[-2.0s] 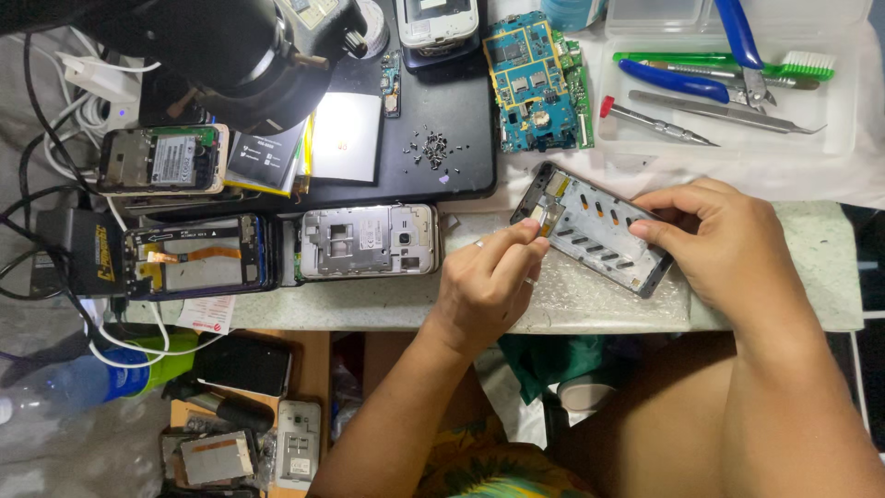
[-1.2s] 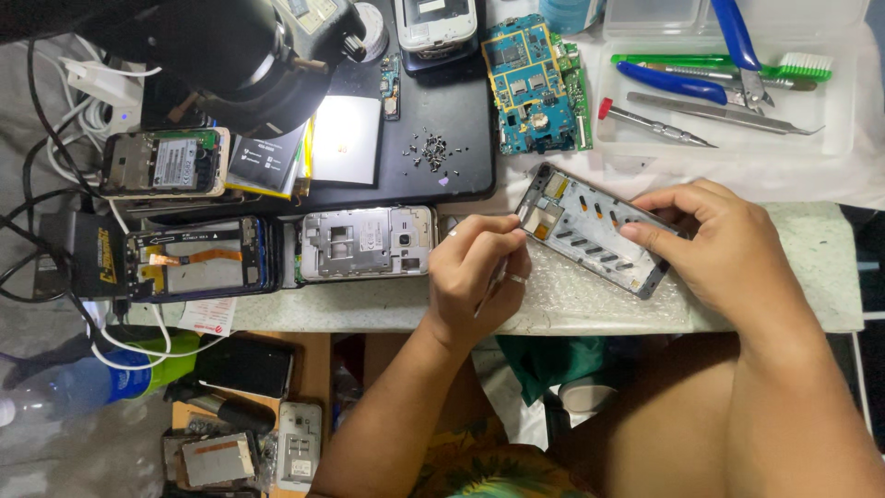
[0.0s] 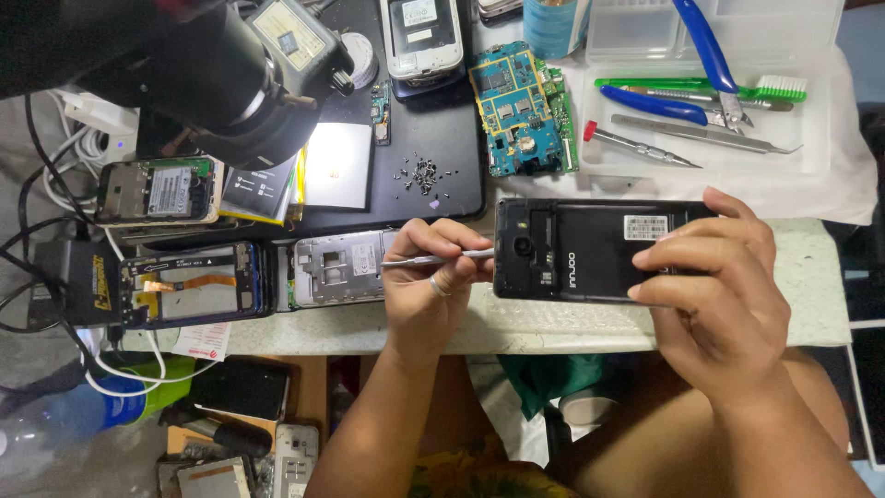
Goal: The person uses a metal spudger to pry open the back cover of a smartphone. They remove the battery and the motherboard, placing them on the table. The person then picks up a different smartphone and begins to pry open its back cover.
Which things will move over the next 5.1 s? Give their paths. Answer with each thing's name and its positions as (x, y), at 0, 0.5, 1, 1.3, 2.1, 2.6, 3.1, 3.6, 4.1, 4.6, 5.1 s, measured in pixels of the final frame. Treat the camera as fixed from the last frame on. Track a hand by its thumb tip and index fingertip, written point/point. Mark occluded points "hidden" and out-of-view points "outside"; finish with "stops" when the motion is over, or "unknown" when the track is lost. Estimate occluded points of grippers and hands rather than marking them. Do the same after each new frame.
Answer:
black smartphone with exposed metal frame: (608, 252) (612, 254) (584, 232) (585, 228) (610, 254) (605, 248) (594, 244) (578, 242) (580, 241) (591, 249) (577, 241)
metal spudger: (442, 259) (446, 261) (465, 245) (466, 244) (481, 252) (485, 253) (488, 262) (453, 256) (453, 254) (474, 247) (474, 256)
left hand: (460, 259)/(452, 250) (464, 264)/(453, 256) (471, 247)/(460, 243) (478, 242)/(467, 245) (499, 248)/(486, 252) (507, 249)/(496, 253) (524, 252)/(507, 254) (486, 252)/(474, 242) (484, 250)/(473, 240) (496, 244)/(485, 240) (511, 250)/(506, 234)
right hand: (642, 272)/(643, 288) (648, 276)/(644, 291) (614, 255)/(613, 206) (619, 246)/(615, 203) (641, 245)/(623, 217) (637, 243)/(617, 217) (623, 251)/(606, 225) (621, 302)/(588, 271) (612, 303)/(583, 276) (601, 286)/(607, 253) (621, 240)/(589, 217)

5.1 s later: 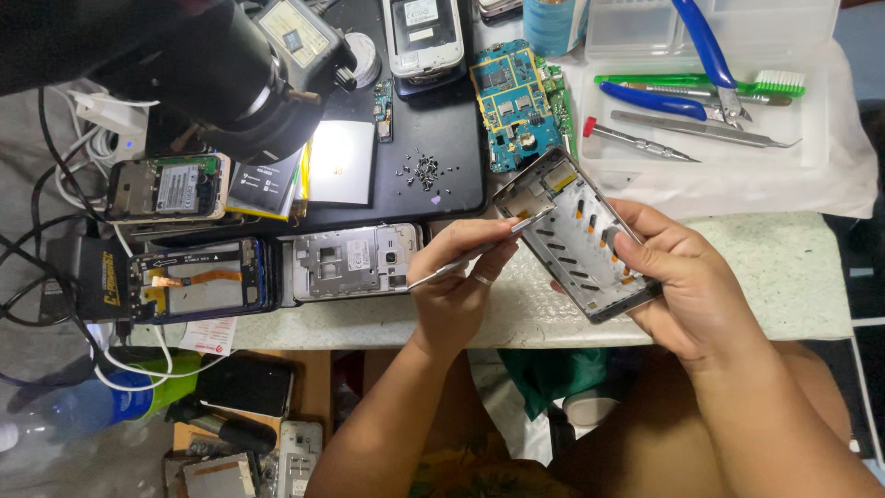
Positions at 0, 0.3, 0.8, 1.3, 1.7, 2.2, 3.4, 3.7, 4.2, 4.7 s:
black smartphone with exposed metal frame: (578, 237) (572, 244) (571, 246) (579, 244) (584, 245) (586, 247) (612, 270) stops
metal spudger: (474, 252) (470, 249) (467, 246) (447, 255) (454, 246) (455, 248) (500, 268) stops
left hand: (511, 246)/(506, 229) (510, 242)/(503, 228) (504, 242)/(497, 227) (475, 236)/(466, 222) (485, 227)/(481, 217) (488, 228)/(483, 218) (534, 249)/(532, 239) (538, 254)/(537, 245) stops
right hand: (622, 235)/(590, 212) (616, 232)/(579, 211) (612, 233)/(574, 212) (616, 232)/(581, 205) (635, 233)/(583, 206) (635, 235)/(585, 208) (643, 217)/(570, 223) (638, 217)/(571, 217) (637, 216)/(570, 219) (644, 216)/(574, 217)

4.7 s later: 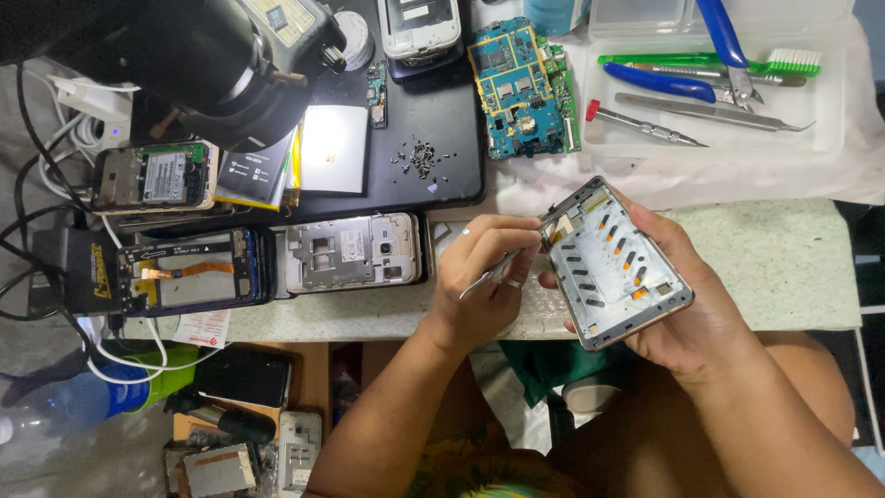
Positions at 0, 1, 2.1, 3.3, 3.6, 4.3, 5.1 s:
black smartphone with exposed metal frame: (613, 261) (607, 265) (622, 254) (633, 252) (611, 243) (578, 222) (577, 219)
metal spudger: (501, 263) (530, 325) (471, 258) (474, 264) (478, 269) (463, 239) (448, 276)
left hand: (530, 249)/(531, 238) (551, 272)/(556, 262) (514, 237)/(497, 229) (518, 241)/(500, 233) (513, 250)/(521, 231) (500, 229)/(497, 207) (463, 254)/(456, 214)
right hand: (645, 203)/(572, 205) (635, 215)/(588, 183) (651, 197)/(562, 205) (663, 185)/(563, 199) (651, 226)/(664, 137) (639, 207)/(640, 199) (596, 219)/(623, 180)

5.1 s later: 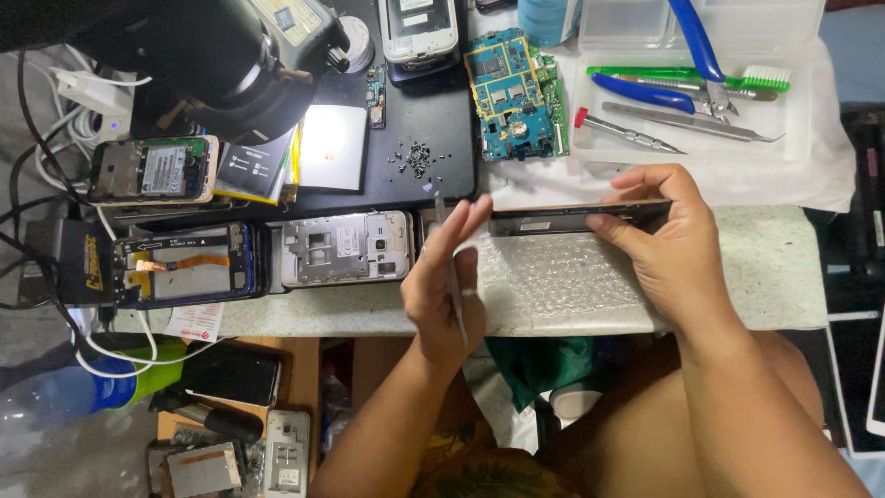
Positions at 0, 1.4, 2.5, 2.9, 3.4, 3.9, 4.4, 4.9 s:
metal spudger: (451, 268) (497, 275) (499, 288) (508, 289) (505, 271) (524, 271) (526, 277) (531, 283)
left hand: (466, 248)/(461, 208) (537, 227)/(534, 223) (553, 242)/(535, 239) (557, 235)/(539, 242) (560, 224)/(541, 227) (568, 252)/(549, 252) (567, 247)/(555, 252) (570, 244)/(546, 262)
right hand: (592, 221)/(617, 184) (602, 202)/(624, 201) (595, 203)/(624, 217) (591, 204)/(620, 219) (592, 202)/(621, 219) (612, 197)/(619, 208) (608, 210)/(631, 222) (600, 207)/(626, 224)

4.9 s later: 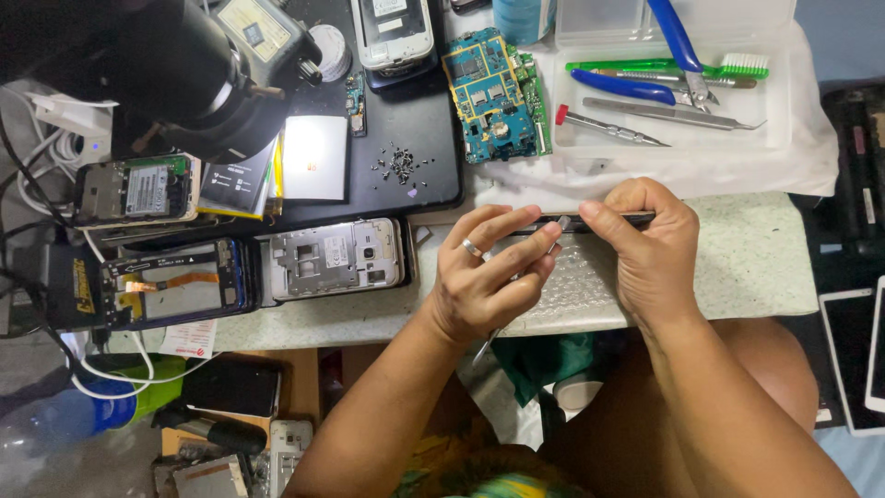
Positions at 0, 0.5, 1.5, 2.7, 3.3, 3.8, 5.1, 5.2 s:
black smartphone with exposed metal frame: (567, 224) (568, 224) (574, 219) (597, 226) (586, 224) (601, 224) (607, 214) (599, 221)
metal spudger: (517, 295) (505, 303) (541, 297) (531, 261) (531, 180) (548, 226) (546, 244) (546, 216)
left hand: (554, 253)/(531, 273) (550, 246)/(530, 271) (580, 259)/(573, 261) (584, 239)/(562, 248) (584, 214)/(560, 208) (586, 225)/(568, 221) (589, 221)/(567, 223) (591, 214)/(571, 210)
right hand: (585, 210)/(612, 226) (587, 209)/(616, 228) (615, 199)/(621, 216) (636, 199)/(610, 218) (626, 200)/(608, 217) (633, 194)/(615, 212) (639, 188)/(622, 210) (631, 188)/(615, 210)

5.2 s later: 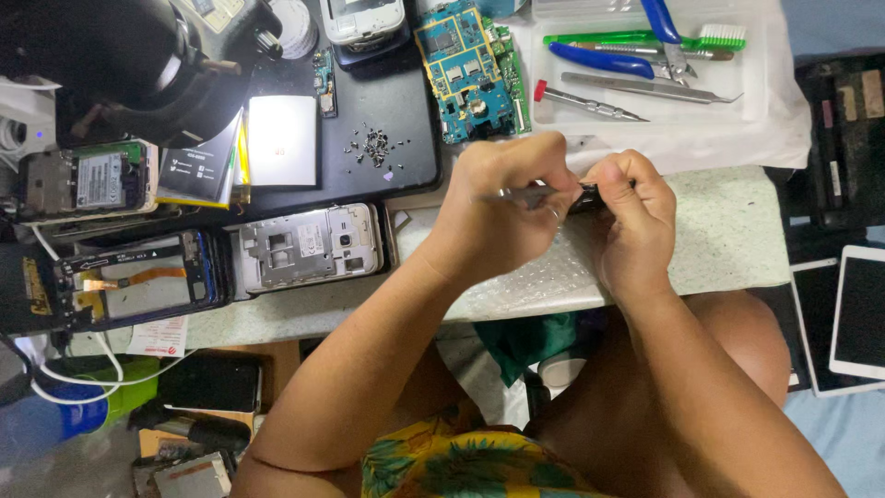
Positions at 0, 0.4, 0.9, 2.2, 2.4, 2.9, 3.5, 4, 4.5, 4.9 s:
black smartphone with exposed metal frame: (581, 199) (569, 201) (579, 203) (574, 205) (583, 202) (587, 207) (543, 194) (496, 212) (482, 223) (477, 213)
metal spudger: (528, 194) (508, 187) (513, 206) (531, 150) (552, 168) (556, 159) (471, 199) (385, 242) (413, 264) (429, 271)
left hand: (573, 191)/(554, 187) (570, 188)/(550, 186) (574, 202)/(556, 198) (586, 195)/(568, 182) (590, 194)/(579, 181) (595, 202)/(579, 185) (519, 197)/(498, 183) (459, 214)/(439, 210) (455, 218)/(436, 224) (461, 221)/(451, 220)
right hand: (611, 164)/(597, 188) (608, 165)/(603, 194) (607, 165)/(598, 192) (611, 167)/(596, 188) (615, 167)/(601, 185) (618, 162)/(609, 190) (554, 214)/(606, 143) (709, 159)/(656, 137) (511, 229)/(557, 160) (527, 206)/(531, 156)

